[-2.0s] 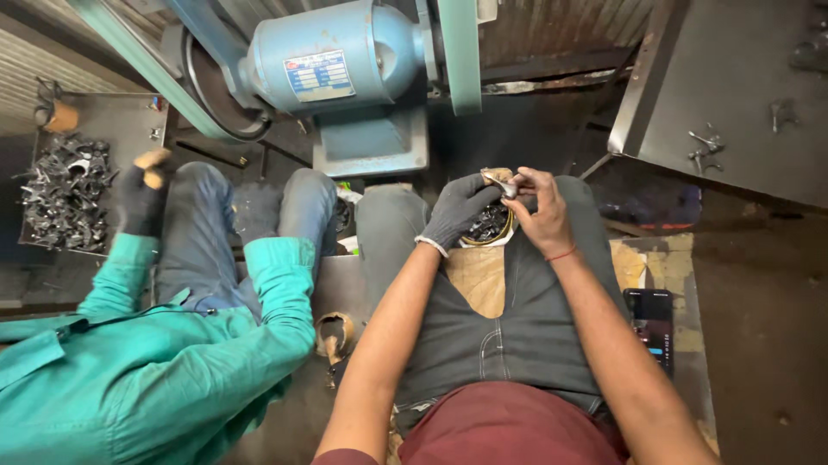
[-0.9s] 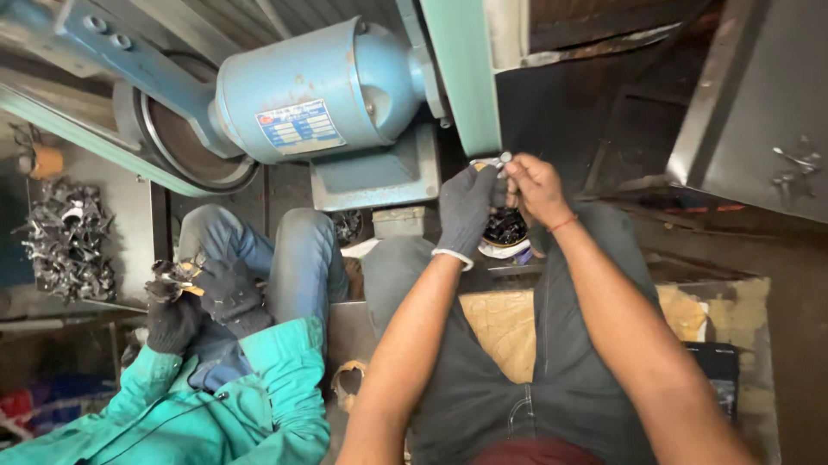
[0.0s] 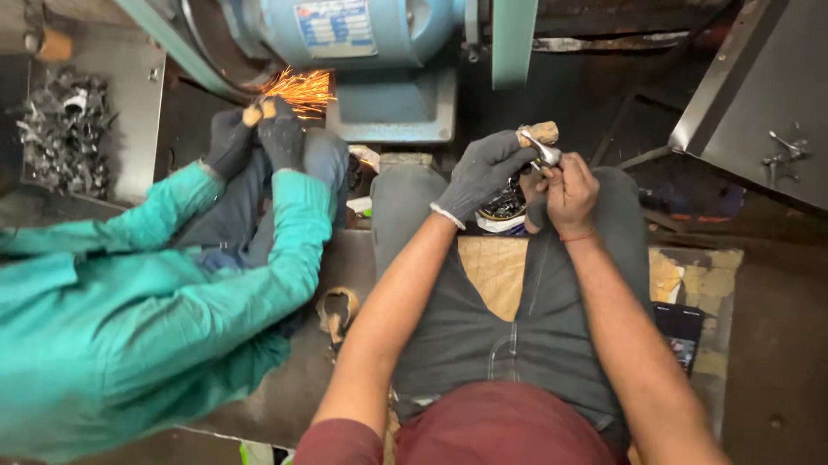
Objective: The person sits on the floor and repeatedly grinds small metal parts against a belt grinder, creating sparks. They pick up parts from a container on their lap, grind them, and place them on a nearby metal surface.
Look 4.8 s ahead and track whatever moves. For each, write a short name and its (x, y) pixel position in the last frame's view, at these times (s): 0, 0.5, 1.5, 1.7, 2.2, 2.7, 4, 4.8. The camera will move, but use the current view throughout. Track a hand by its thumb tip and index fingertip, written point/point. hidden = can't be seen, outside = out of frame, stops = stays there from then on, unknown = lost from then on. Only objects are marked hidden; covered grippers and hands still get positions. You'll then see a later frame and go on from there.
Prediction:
small forked metal part: (778, 168) (778, 168) (563, 183) (550, 185) (549, 190) (549, 185) (533, 116) hidden
left hand: (531, 151)/(535, 146) (519, 171)/(521, 151) (556, 203)/(559, 173) (543, 193)/(543, 169) (537, 177)/(545, 167) (541, 187)/(543, 182) (528, 118)/(519, 141) (521, 165)/(517, 152)
right hand: (551, 161)/(550, 163) (583, 177)/(588, 173) (565, 186)/(575, 177) (551, 198)/(555, 175) (548, 200)/(547, 183) (551, 198)/(546, 186) (547, 118)/(535, 130) (561, 172)/(572, 156)

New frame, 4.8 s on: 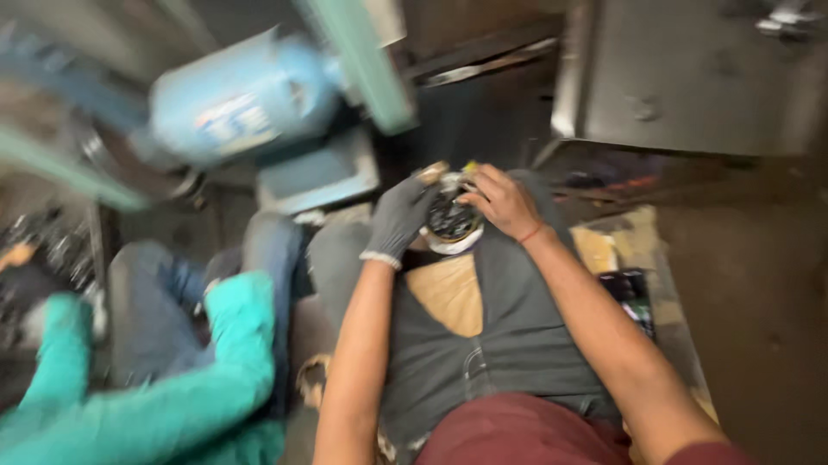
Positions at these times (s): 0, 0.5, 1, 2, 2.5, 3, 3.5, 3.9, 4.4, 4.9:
small forked metal part: (643, 108) (629, 110) (474, 235) (477, 235) (483, 230) (485, 236) (478, 232) (468, 226) (444, 198) (422, 147)
left hand: (436, 192)/(430, 182) (464, 206)/(458, 199) (468, 239)/(477, 231) (474, 240)/(483, 224) (472, 236)/(474, 227) (478, 237)/(486, 234) (476, 232)/(475, 240) (456, 223)/(460, 216) (439, 203)/(443, 199) (416, 155)/(422, 163)
right hand: (469, 189)/(472, 172) (619, 113)/(632, 97) (479, 245)/(489, 206) (549, 228)/(546, 215) (481, 243)/(482, 225) (532, 255)/(542, 221) (641, 254)/(666, 215) (475, 233)/(483, 225) (462, 200)/(460, 207) (436, 156)/(435, 169)

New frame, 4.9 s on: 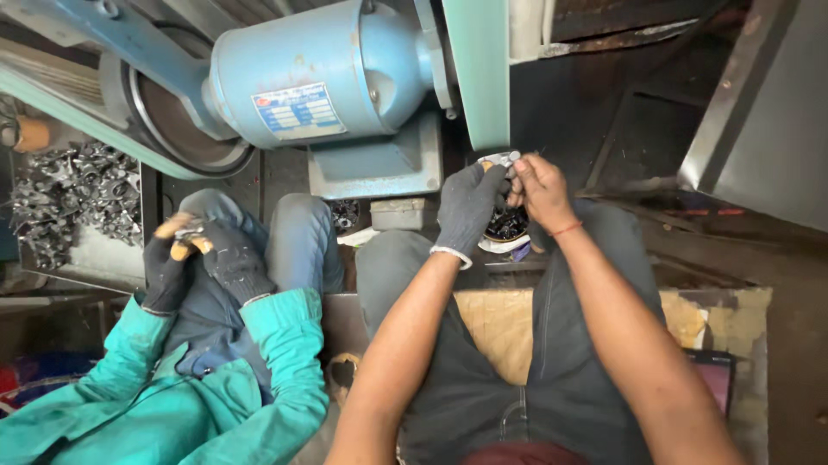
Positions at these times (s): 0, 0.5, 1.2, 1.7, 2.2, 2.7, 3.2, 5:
small forked metal part: (507, 160) (513, 156) hidden hidden (536, 198) (508, 173) (518, 152) hidden
left hand: (498, 169)/(502, 177) (506, 166)/(510, 172) (547, 244)/(536, 217) (542, 198)/(551, 185) (525, 207)/(527, 205) (504, 168)/(495, 173) (508, 162)/(508, 181) (523, 235)/(505, 228)
right hand: (516, 164)/(510, 178) (526, 161)/(519, 163) unknown

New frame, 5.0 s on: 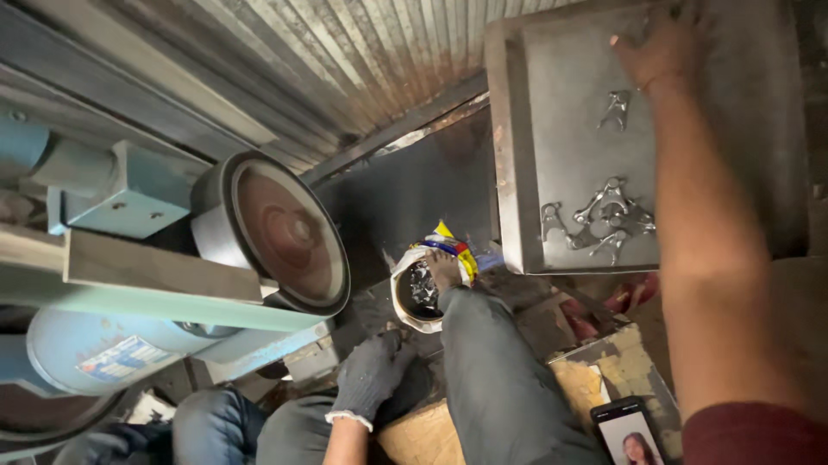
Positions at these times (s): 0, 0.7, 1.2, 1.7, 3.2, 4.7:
small forked metal part: (616, 108) hidden hidden (437, 297) (395, 272) (381, 290)
left hand: (412, 348)/(399, 343) (430, 360)/(423, 347) unknown
right hand: (604, 40)/outside (657, 201)/(663, 175) (315, 421)/(313, 400) (441, 339)/(437, 328) (396, 293)/(400, 296) (389, 309)/(386, 313)

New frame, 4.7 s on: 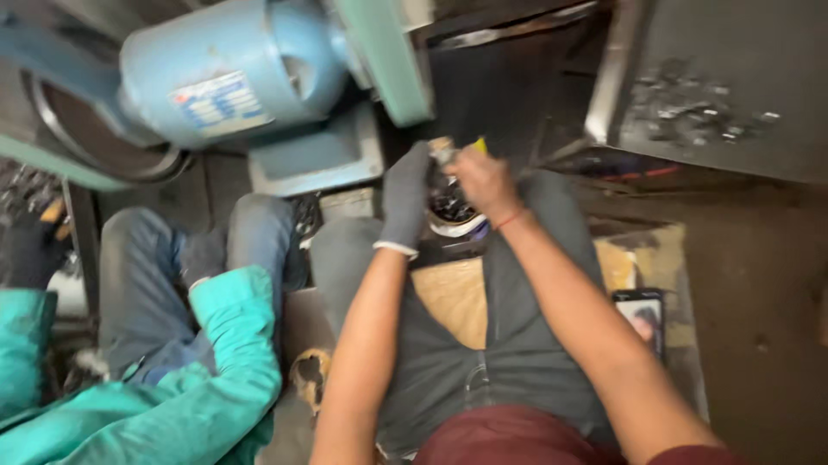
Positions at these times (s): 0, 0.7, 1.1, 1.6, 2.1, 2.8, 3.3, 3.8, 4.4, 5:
small forked metal part: hidden hidden (469, 178) (464, 184) (436, 143) (450, 132) hidden hidden hidden hidden
left hand: (430, 158)/(435, 156) (479, 184)/(472, 181) (471, 195)/(470, 180) (459, 197)/(462, 183) (436, 157)/(432, 167) (443, 141)/(449, 155) (440, 169)/(435, 170) (475, 179)/(472, 180) (476, 196)/(466, 183) (454, 189)/(453, 181)
right hand: (456, 166)/(452, 169) (631, 91)/(649, 71) (476, 182)/(475, 166) (475, 195)/(477, 179) (457, 151)/(451, 157) (459, 126)/(453, 139) (570, 101)/(569, 94) (642, 66)/(658, 59) (487, 166)/(473, 156) (482, 181)/(474, 166)

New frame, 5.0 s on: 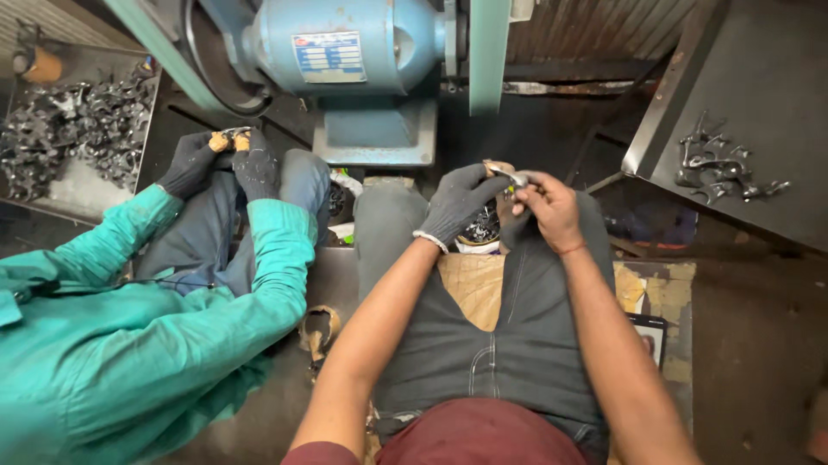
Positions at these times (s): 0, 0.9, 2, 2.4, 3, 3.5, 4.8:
small forked metal part: (511, 176) (500, 144) hidden hidden hidden hidden hidden
small forked metal part: hidden hidden hidden hidden (517, 185) (488, 148) hidden
left hand: (502, 180)/(500, 177) (493, 149)/(491, 160) (477, 180)/(477, 174) (485, 171)/(489, 157) (512, 184)/(517, 166) (491, 149)/(487, 159) unknown
right hand: (522, 188)/(518, 174) (509, 143)/(499, 149) unknown

